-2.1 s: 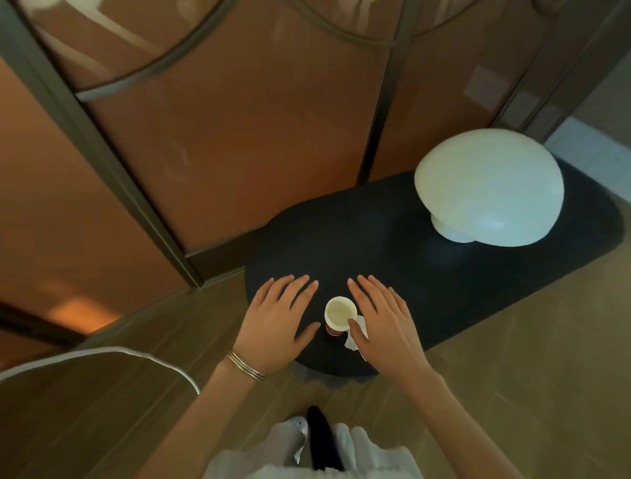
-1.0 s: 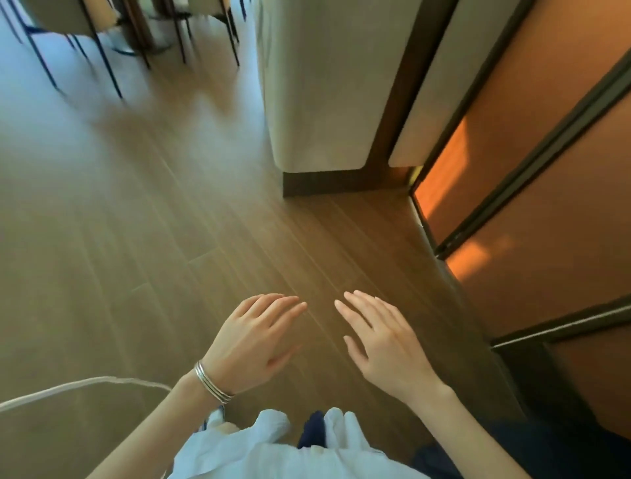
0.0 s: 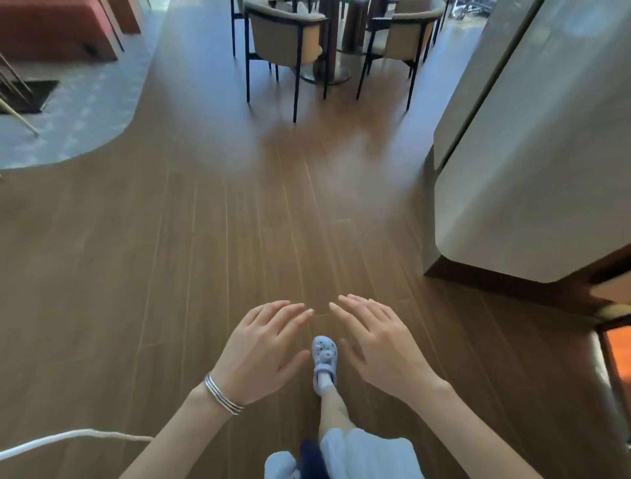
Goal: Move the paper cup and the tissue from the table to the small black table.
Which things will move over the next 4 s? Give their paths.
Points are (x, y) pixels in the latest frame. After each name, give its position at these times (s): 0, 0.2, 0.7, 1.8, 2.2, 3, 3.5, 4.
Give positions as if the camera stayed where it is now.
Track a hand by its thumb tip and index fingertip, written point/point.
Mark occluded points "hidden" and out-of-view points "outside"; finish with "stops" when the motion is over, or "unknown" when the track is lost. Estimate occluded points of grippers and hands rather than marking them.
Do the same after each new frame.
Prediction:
left hand: (308, 351)/(309, 314) (298, 268)/(296, 244) (276, 128)/(270, 118) (210, 13)/(208, 11) outside outside outside outside
right hand: (344, 342)/(334, 307) (331, 265)/(320, 238) (301, 131)/(291, 110) (235, 24)/(229, 12) outside outside outside outside

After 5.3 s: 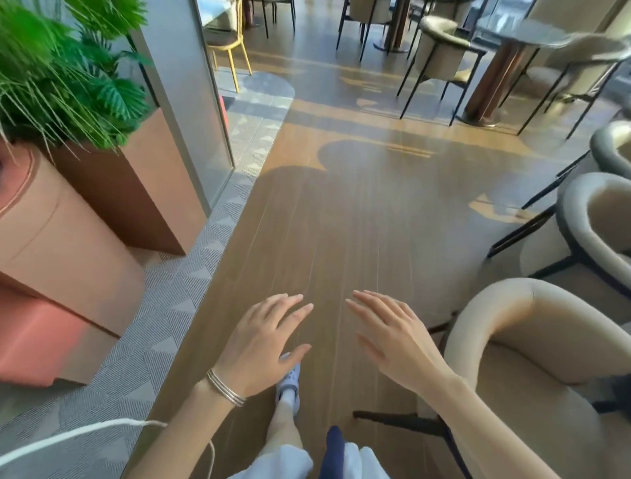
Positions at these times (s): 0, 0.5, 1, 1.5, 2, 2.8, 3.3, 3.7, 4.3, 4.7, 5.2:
left hand: (308, 346)/(307, 309) (308, 168)/(309, 154) (338, 107)/(337, 102) (341, 73)/(339, 70) (331, 30)/(329, 29) (327, 7)/(323, 10) outside outside outside outside outside
right hand: (359, 337)/(350, 302) (345, 175)/(340, 152) (364, 113)/(359, 98) (362, 74)/(357, 62) (348, 34)/(345, 24) (340, 8)/(337, 1) outside outside outside outside outside

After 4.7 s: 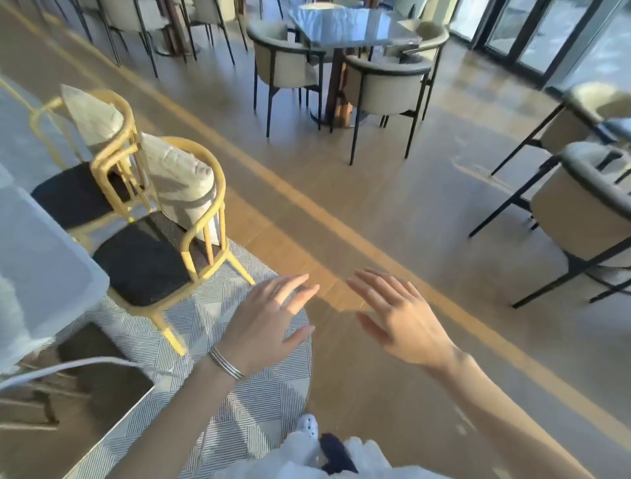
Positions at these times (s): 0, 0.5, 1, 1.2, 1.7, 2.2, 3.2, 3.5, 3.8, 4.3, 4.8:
left hand: (312, 325)/(312, 286) (305, 203)/(301, 191) (287, 121)/(280, 115) (268, 120)/(263, 111) (222, 64)/(217, 64) (185, 31)/(180, 32) (98, 5)/(93, 7) (74, 2)/(69, 6) outside outside outside
right hand: (360, 316)/(352, 281) (340, 208)/(333, 189) (307, 117)/(298, 103) (288, 111)/(280, 99) (238, 65)/(230, 55) (199, 33)/(190, 25) (111, 7)/outside (91, 8)/(81, 1) outside outside outside

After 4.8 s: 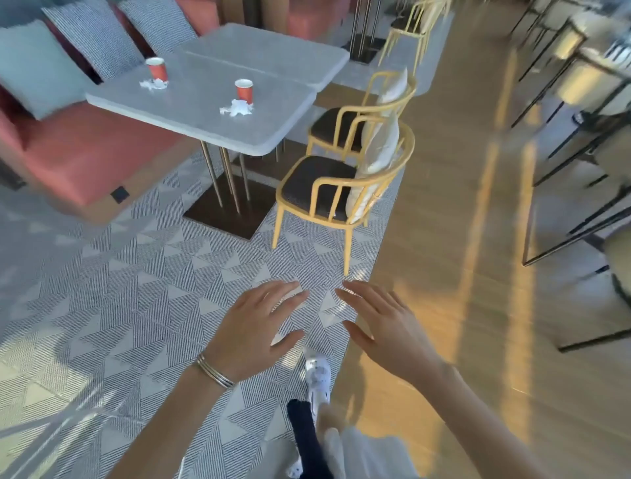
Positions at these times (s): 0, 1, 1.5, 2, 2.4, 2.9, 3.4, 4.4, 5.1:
red paper cup: (245, 91) (245, 91) (245, 91) (245, 91) (245, 91) (247, 90) (261, 97) (250, 99) (258, 101)
crumpled white tissue: (238, 108) (238, 108) (238, 108) (238, 108) (238, 108) (238, 108) (238, 115) (226, 115) (244, 110)
left hand: (303, 329)/(303, 295) (255, 139)/(254, 134) (216, 97)/(217, 99) (206, 73)/(209, 74) (215, 74)/(218, 74) (227, 104)/(229, 96) (232, 118)/(246, 111) (220, 114)/(226, 108) (239, 108)/(247, 105)
right hand: (346, 322)/(341, 291) (286, 141)/(281, 127) (236, 106)/(233, 94) (235, 85)/(233, 74) (238, 76)/(238, 65) (239, 87)/(245, 75) (253, 93)/(260, 81) (243, 95)/(247, 83) (249, 98)/(256, 86)

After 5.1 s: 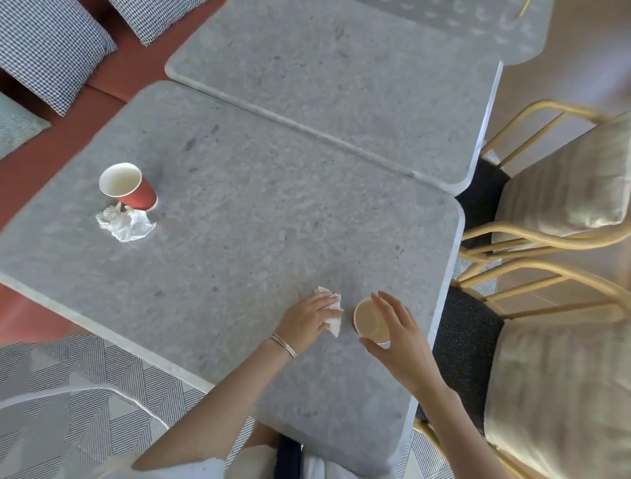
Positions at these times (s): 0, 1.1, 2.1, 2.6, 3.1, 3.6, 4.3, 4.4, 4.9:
red paper cup: (371, 320) (153, 258) (114, 163) (133, 182) (199, 235) (228, 342) (203, 356) (200, 370) outside
red paper cup: (128, 187) (128, 187) (128, 187) (156, 208) (189, 233) (217, 333) (193, 347) (192, 357) outside
crumpled white tissue: (330, 310) (84, 270) (125, 216) (118, 220) (140, 224) (193, 331) (177, 324) (178, 324) outside
crumpled white tissue: (125, 222) (125, 222) (140, 228) (120, 239) hidden hidden hidden hidden hidden
small white tissue scrap: (169, 316) (169, 316) (169, 316) (169, 316) (169, 316) (184, 349) hidden hidden hidden
left hand: (324, 319)/(341, 310) (71, 281)/(80, 268) (124, 243)/(130, 225) (107, 248)/(121, 230) (125, 226)/(144, 232) (170, 341)/(195, 332) (161, 326)/(175, 329) (157, 326)/(173, 329) outside
right hand: (360, 339)/(372, 294) (126, 277)/(139, 226) (92, 173)/(102, 130) (115, 191)/(122, 153) (171, 240)/(198, 199) (198, 349)/(239, 311) (172, 361)/(218, 329) (168, 373)/(215, 346) outside

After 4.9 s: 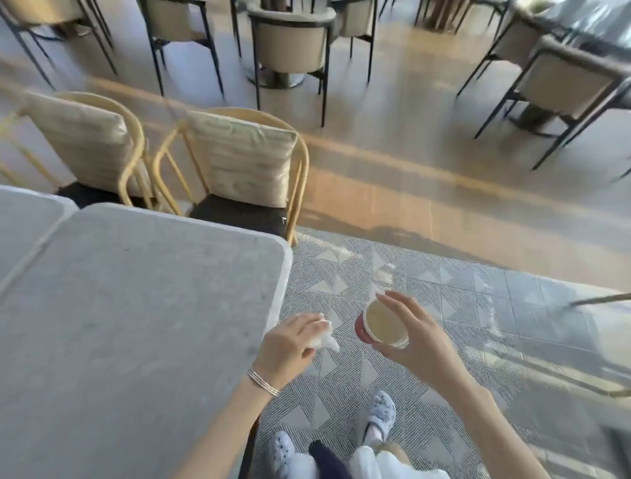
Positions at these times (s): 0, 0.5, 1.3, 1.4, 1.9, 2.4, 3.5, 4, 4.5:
red paper cup: (383, 323) (626, 335) outside outside outside outside outside outside outside
red paper cup: (364, 328) (583, 336) outside outside outside outside outside outside outside
crumpled white tissue: (323, 337) (537, 314) outside outside outside outside outside outside outside
left hand: (311, 360)/(328, 331) (528, 324)/(547, 308) outside outside outside outside outside outside outside
right hand: (371, 347)/(377, 294) (602, 345)/(629, 308) outside outside outside outside outside outside outside

